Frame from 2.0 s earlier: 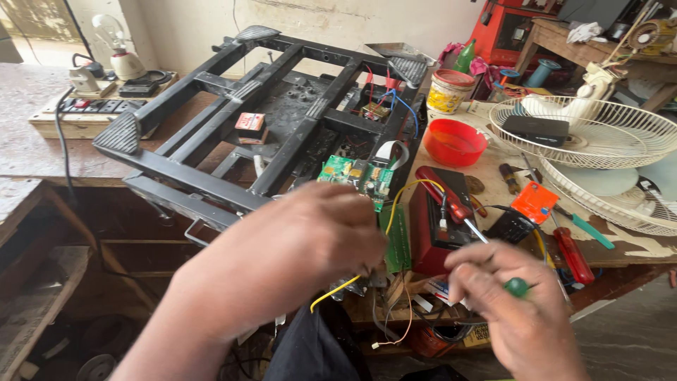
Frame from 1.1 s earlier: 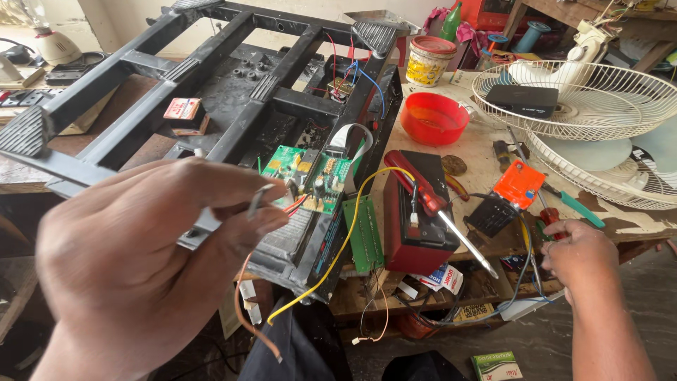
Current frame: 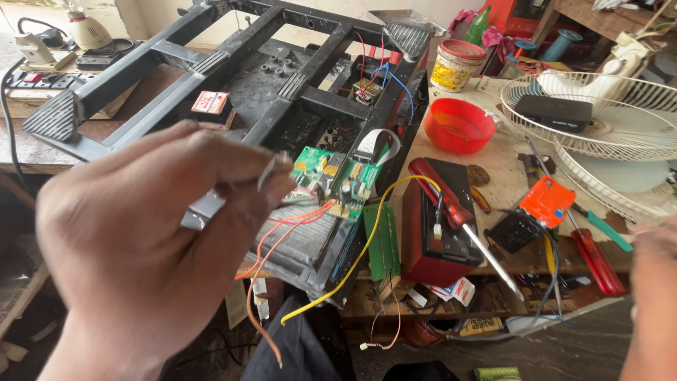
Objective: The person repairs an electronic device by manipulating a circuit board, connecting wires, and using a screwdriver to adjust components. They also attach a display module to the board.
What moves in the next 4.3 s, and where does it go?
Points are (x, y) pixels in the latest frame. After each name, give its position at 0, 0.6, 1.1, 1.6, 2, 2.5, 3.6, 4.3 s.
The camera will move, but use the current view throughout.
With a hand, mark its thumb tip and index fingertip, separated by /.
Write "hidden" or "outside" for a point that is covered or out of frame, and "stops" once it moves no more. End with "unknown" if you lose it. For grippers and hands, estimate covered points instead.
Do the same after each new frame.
thin black wire: (267, 175) (132, 229) (223, 225) (298, 221) (348, 218) (375, 237) (368, 248) (370, 279)
left hand: (272, 168)/(261, 167) (213, 177)/(217, 179) (224, 188)/(229, 172) (314, 224)/(263, 217) (341, 240)/(321, 228) (351, 274)/(332, 254) outside (413, 172)/(438, 154)
right hand: (629, 228)/(646, 220) (386, 375)/(391, 350) (498, 345)/(503, 330) (670, 319)/outside (461, 238)/(449, 201) (414, 236)/(393, 199) (442, 233)/(434, 232) (424, 273)/(420, 265)

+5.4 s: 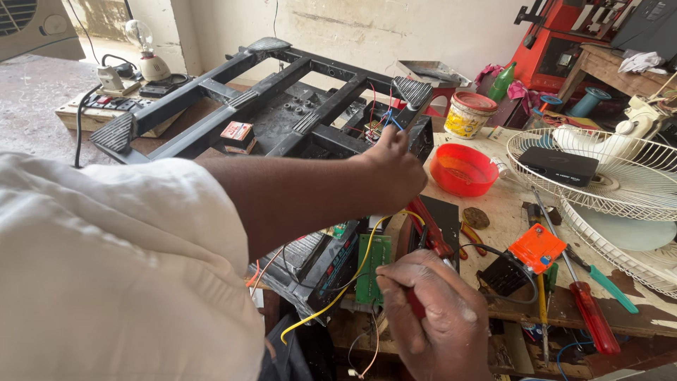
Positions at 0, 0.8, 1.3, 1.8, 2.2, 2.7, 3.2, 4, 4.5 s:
green display module with ribbon cable: hidden (389, 212) (386, 210) (406, 176) (388, 157) (369, 145) (373, 160) (373, 174) (382, 180)
thin black wire: (330, 289) (338, 295) (354, 271) (361, 252) (362, 258) (362, 254) (361, 259) (364, 238) hidden
left hand: (394, 196)/(396, 182) (417, 137)/(424, 114) (406, 148)/(417, 124) (390, 114)/(398, 93) (365, 94)/(362, 77) (326, 97)/(332, 68) (349, 113)/(348, 97) (343, 125)/(353, 91) (352, 158)/(358, 139)
right hand: (386, 281)/(387, 273) (393, 276)/(390, 273) (418, 235)/(414, 238) (420, 226)/(419, 226) (408, 222)/(410, 226) (409, 222)/(409, 226) (408, 223)/(407, 229) (382, 226)/(380, 221) (369, 225)/(372, 222)

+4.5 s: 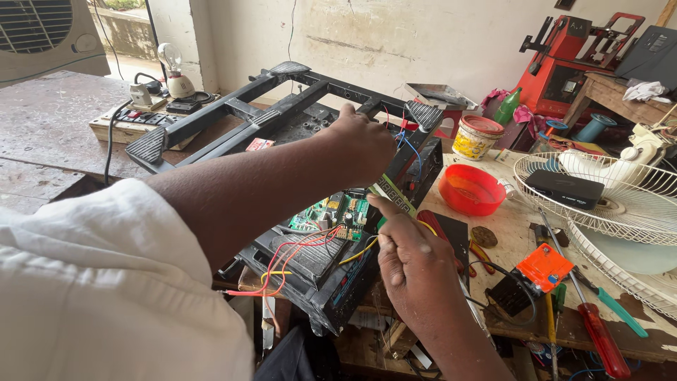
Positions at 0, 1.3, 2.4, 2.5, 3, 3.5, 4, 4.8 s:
green display module with ribbon cable: (395, 197) (374, 161) (364, 148) (362, 144) (363, 146) (347, 142) (342, 159) (322, 72)
left hand: (367, 175)/(372, 157) (328, 160)/(340, 138) (336, 154)/(331, 151) (337, 150)/(330, 151) (335, 153)/(332, 153) (309, 141)/(312, 137) (300, 167)/(305, 161) (292, 115)/(284, 103)
right hand: (384, 238)/(387, 235) (361, 251)/(355, 244) (357, 250)/(342, 226) (359, 250)/(342, 226) (356, 250)/(344, 231) (355, 251)/(345, 235) (355, 248)/(341, 229) (358, 249)/(352, 243)

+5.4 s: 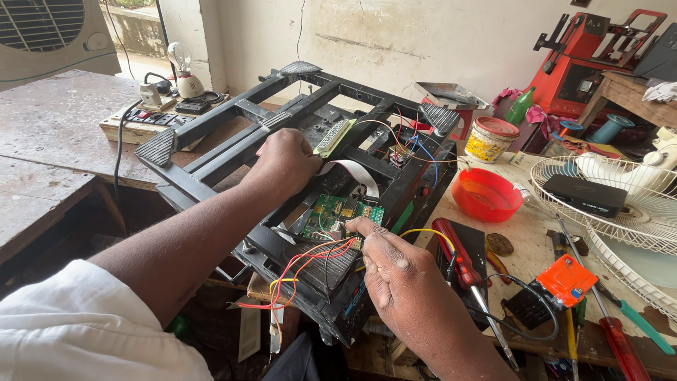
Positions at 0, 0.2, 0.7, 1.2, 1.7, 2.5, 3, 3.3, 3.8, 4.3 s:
green display module with ribbon cable: (334, 138) (345, 144) (342, 141) (342, 138) (341, 137) (349, 135) (349, 138) (343, 140) (337, 144) (337, 144)
thin black wire: (326, 267) (326, 267) (325, 266) (325, 266) (323, 265) (324, 265) (324, 265) (323, 266) (325, 261) (321, 250)
left hand: (318, 162)/(309, 160) (320, 165)/(311, 153) (319, 165)/(307, 155) (322, 143)/(310, 151) (322, 137)/(309, 147) (336, 150)/(337, 143) (332, 135)/(338, 141) (321, 121)/(325, 128) (328, 220)/(343, 203) (319, 247)/(349, 227)
right hand: (368, 260)/(357, 236) (367, 258)/(356, 237) (368, 258)/(354, 233) (370, 258)/(367, 256) (369, 256)/(351, 231) (370, 258)/(351, 232) (371, 259)/(358, 244) (368, 258)/(353, 235) (370, 257)/(367, 254) (372, 251)/(370, 252)

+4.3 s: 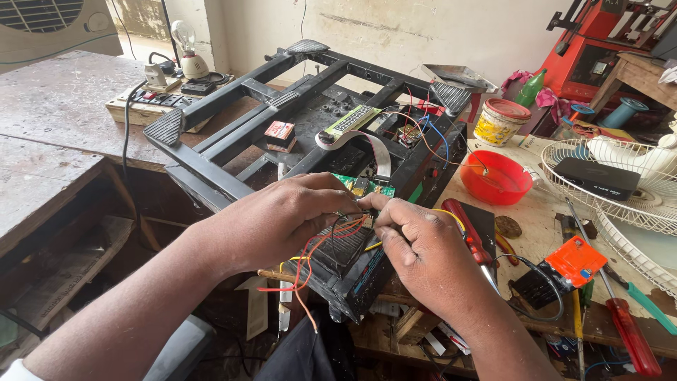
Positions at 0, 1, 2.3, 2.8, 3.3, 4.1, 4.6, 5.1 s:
thin black wire: (334, 229) (335, 228) (329, 229) (325, 224) (313, 228) (314, 230) (319, 226) (321, 233)
left hand: (333, 226)/(363, 206) (340, 256)/(361, 208) (282, 262)/(282, 226) outside/(416, 364) outside (482, 177)/(511, 126) (239, 252)/(246, 240) (257, 284)/(265, 268)
right hand: (385, 231)/(383, 231) (381, 228)/(380, 237) (379, 229)/(379, 240) (380, 220)/(377, 237) (371, 225)/(371, 225) (371, 229)/(372, 231) (372, 227)/(371, 228) (373, 232)/(368, 241)

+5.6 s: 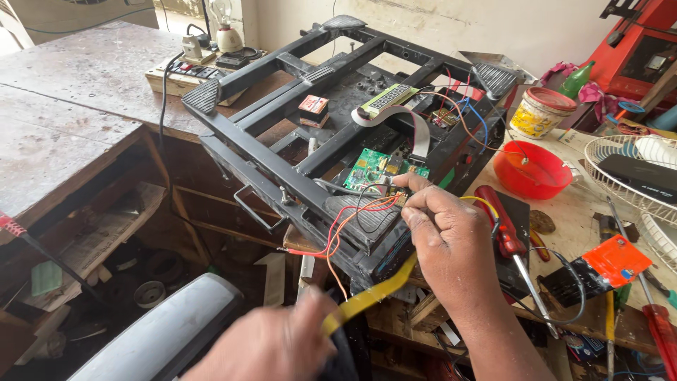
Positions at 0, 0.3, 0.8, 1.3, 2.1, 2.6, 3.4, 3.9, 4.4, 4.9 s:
yellow wire: (383, 288) (446, 327) (429, 314) (388, 281) (365, 244) (370, 260) (382, 263) stops
left hand: (320, 343)/(319, 318) outside/(370, 375) outside/(373, 380) (378, 376)/(354, 364) (343, 319)/(341, 296) (350, 309)/(343, 267) (348, 304)/(346, 274) (349, 304)/(350, 275) (351, 301)/(353, 275) (353, 301)/(354, 284)

